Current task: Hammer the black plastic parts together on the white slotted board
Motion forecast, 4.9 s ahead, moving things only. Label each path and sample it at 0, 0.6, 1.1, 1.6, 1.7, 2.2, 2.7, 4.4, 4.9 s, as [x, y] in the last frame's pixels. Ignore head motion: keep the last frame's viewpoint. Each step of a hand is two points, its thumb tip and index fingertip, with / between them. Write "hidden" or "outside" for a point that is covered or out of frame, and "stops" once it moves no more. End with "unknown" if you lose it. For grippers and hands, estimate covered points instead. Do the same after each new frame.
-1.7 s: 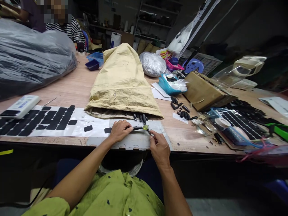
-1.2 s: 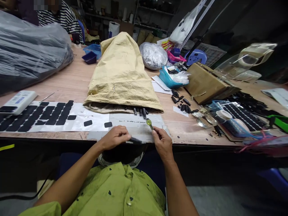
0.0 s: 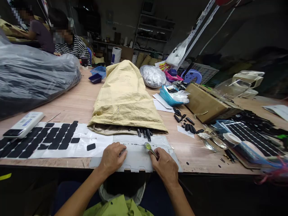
small mallet with yellow-green tip: [153, 153] [150, 150] [149, 151] stops
left hand: [125, 151]/[126, 151] [125, 152]/[128, 149] [126, 151]/[127, 149] [125, 150]/[125, 149] [125, 150]/[125, 149] [124, 149]/[124, 149] [124, 123]/[124, 124] unknown
right hand: [152, 153]/[155, 157] [148, 150]/[153, 155] stops

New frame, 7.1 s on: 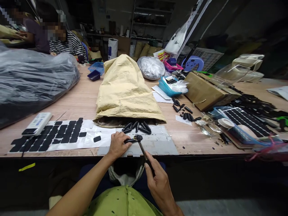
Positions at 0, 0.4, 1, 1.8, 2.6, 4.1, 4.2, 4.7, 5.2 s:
small mallet with yellow-green tip: [144, 152] [139, 154] [150, 150] [150, 149] [144, 149] [149, 146] stops
black plastic part: [127, 127] [127, 127] [127, 127] [127, 127] [129, 137] [131, 143] [131, 149] hidden hidden
black plastic part: hidden hidden hidden hidden [125, 127] [125, 127] [125, 127] [125, 127] [132, 136]
left hand: [130, 143]/[130, 140] [130, 143]/[130, 141] [131, 144]/[130, 141] [128, 139]/[128, 133] [130, 140]/[130, 137] [132, 146]/[132, 143] [133, 153]/[132, 149] [130, 141]/[128, 138] [131, 138]/[130, 135]
right hand: [146, 164]/[144, 151] [142, 165]/[140, 152] [152, 160]/[151, 150] [152, 160]/[151, 150] [147, 159]/[145, 148] [152, 157]/[150, 145] stops

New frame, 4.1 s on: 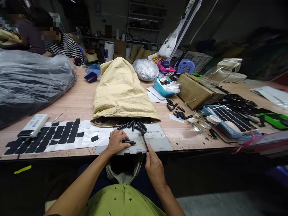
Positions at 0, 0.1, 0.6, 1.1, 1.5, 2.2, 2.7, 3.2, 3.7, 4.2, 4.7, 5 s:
small mallet with yellow-green tip: [145, 144] [145, 144] [145, 144] [146, 143] [143, 144] [135, 147] [145, 143] stops
black plastic part: [122, 127] [122, 127] [122, 127] [129, 135] [128, 135] [126, 135] [128, 133] [128, 133] [128, 158] hidden hidden hidden
black plastic part: [130, 124] [130, 124] [130, 124] [130, 124] [130, 124] [130, 124] [130, 124] [130, 124] [130, 124] [131, 124] [130, 125] [128, 131]
left hand: [130, 144]/[129, 141] [130, 151]/[130, 147] [127, 139]/[125, 137] [128, 136]/[128, 134] [128, 137]/[128, 134] [128, 137]/[128, 135] [125, 130]/[125, 139] [125, 130]/[125, 140] [129, 163]/[129, 157] [130, 126]/[129, 125] [128, 128]/[128, 126] [126, 134]/[126, 132]
right hand: [148, 153]/[147, 143] [149, 153]/[147, 143] [149, 153]/[147, 143] [148, 153]/[147, 142] [146, 153]/[144, 143] [140, 156]/[137, 144] [148, 153]/[146, 143] stops

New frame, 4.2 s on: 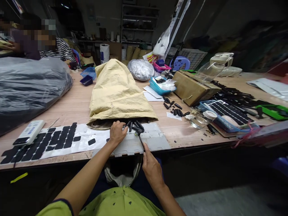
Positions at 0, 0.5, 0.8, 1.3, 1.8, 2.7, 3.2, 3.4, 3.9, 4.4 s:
small mallet with yellow-green tip: [142, 143] [143, 144] [142, 143] [139, 144] [136, 146] [141, 146] stops
black plastic part: [127, 125] [127, 126] [126, 132] [127, 136] [126, 137] [126, 138] [122, 158] hidden hidden hidden
black plastic part: [131, 127] [131, 127] [131, 127] [131, 127] [131, 127] [131, 127] [131, 127] [131, 127] [129, 127] [126, 135]
left hand: [127, 127]/[126, 126] [126, 129]/[125, 127] [123, 135]/[123, 133] [124, 138]/[126, 135] [125, 139]/[126, 136] [122, 134]/[120, 142] [127, 163]/[127, 158] [129, 136]/[129, 137] [128, 130]/[127, 130] [125, 137]/[126, 135]
right hand: [145, 154]/[144, 143] [146, 154]/[144, 143] [145, 154]/[144, 143] [143, 155]/[141, 143] [139, 157]/[136, 145] [144, 157]/[143, 146] stops

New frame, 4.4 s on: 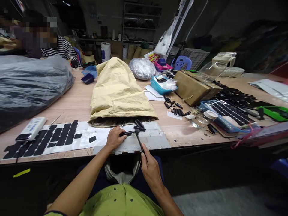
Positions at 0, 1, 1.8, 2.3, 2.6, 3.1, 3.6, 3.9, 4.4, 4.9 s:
black plastic part: [126, 133] [126, 135] [125, 146] hidden hidden hidden hidden hidden hidden hidden
black plastic part: [140, 128] [140, 128] [140, 128] [136, 128] [128, 131] [126, 132] [125, 132] [127, 133] [128, 154] hidden
left hand: [125, 135]/[126, 133] [125, 137]/[125, 136] [129, 148]/[129, 145] [134, 131]/[134, 129] [125, 133]/[125, 131] [126, 135]/[127, 132] [126, 135]/[126, 132] [127, 135]/[126, 133] [125, 155]/[126, 151] [131, 133]/[133, 131]
right hand: [143, 154]/[141, 143] [145, 153]/[144, 142] [145, 153]/[144, 142] [145, 153]/[144, 142] [145, 153]/[143, 143] [139, 151]/[138, 140] [137, 151]/[137, 142] [143, 152]/[145, 149] [143, 154]/[141, 160] [144, 153]/[140, 160]

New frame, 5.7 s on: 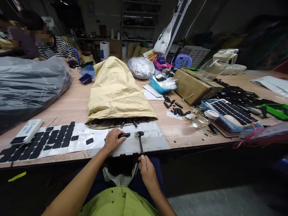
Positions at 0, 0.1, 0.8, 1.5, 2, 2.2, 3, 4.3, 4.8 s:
small mallet with yellow-green tip: [141, 146] [141, 146] [133, 146] [142, 144] [141, 144] [142, 144] [143, 144] [138, 145] [143, 145]
black plastic part: [124, 135] [124, 135] [123, 135] [124, 142] [122, 155] hidden hidden hidden hidden
black plastic part: hidden hidden hidden hidden hidden [114, 124] [125, 135] [125, 135] [126, 144]
left hand: [125, 136]/[125, 134] [124, 137]/[124, 135] [125, 137]/[125, 135] [126, 146]/[126, 142] [126, 156]/[126, 150] [117, 124]/[116, 124] [124, 138]/[124, 135] [124, 138]/[125, 135] [126, 146]/[126, 145]
right hand: [142, 156]/[138, 161] [142, 157]/[138, 158] [136, 157]/[133, 154] [145, 158]/[143, 146] [144, 157]/[143, 146] [145, 158]/[144, 146] [145, 158]/[144, 147] [142, 160]/[140, 148] [145, 158]/[145, 147]

